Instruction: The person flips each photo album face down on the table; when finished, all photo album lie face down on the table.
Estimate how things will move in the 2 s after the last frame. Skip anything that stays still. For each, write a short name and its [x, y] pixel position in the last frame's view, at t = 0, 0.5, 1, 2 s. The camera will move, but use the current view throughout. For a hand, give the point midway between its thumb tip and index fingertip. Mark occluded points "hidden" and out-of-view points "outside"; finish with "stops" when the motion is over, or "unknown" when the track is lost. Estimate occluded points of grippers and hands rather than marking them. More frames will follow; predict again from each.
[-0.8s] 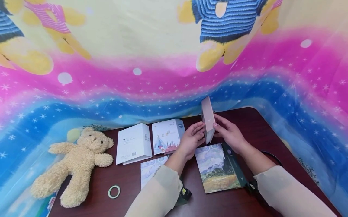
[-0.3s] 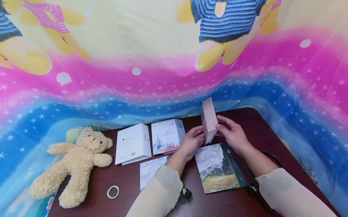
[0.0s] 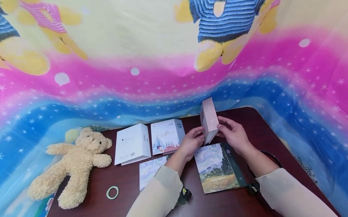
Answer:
pink photo album with red square emblem: [209, 121] [208, 121] [205, 123] [205, 127]
right hand: [220, 121] [222, 121] [225, 123] [226, 130]

